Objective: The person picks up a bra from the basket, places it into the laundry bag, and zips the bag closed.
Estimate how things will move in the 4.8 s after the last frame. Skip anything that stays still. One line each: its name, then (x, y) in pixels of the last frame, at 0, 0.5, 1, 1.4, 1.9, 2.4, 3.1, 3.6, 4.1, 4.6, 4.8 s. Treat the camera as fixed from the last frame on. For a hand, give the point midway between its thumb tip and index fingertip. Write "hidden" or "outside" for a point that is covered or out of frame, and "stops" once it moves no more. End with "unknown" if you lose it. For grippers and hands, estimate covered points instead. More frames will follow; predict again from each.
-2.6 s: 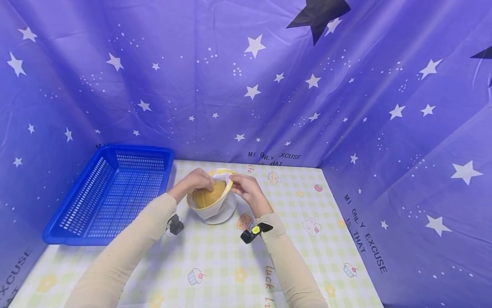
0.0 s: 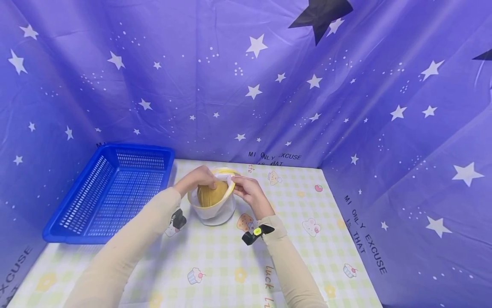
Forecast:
left hand: (220, 186) (216, 190) (221, 185) (221, 187) (220, 185) (222, 186) (220, 183) (214, 174) (213, 174) unknown

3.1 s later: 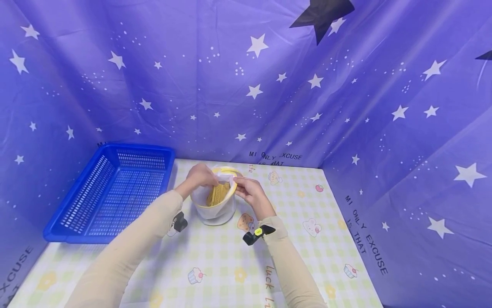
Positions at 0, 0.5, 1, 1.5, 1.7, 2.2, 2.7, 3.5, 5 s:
left hand: (221, 183) (214, 174) (213, 173) unknown

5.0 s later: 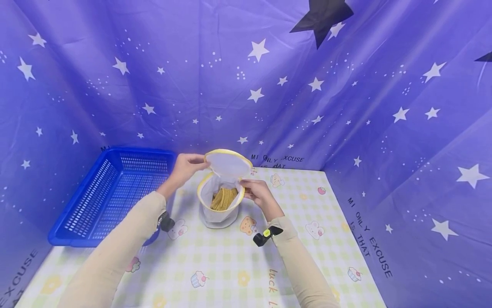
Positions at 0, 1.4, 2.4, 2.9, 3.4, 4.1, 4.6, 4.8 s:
left hand: (214, 162) (215, 182) (214, 174) (213, 175) (211, 170) (219, 167) stops

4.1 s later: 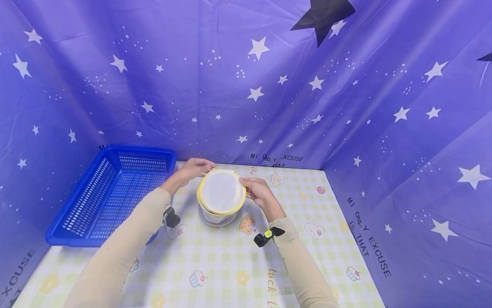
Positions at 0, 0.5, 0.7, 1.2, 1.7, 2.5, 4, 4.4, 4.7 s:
left hand: (218, 166) (219, 168) (218, 169) (217, 169) (216, 169) (216, 169) (213, 173) stops

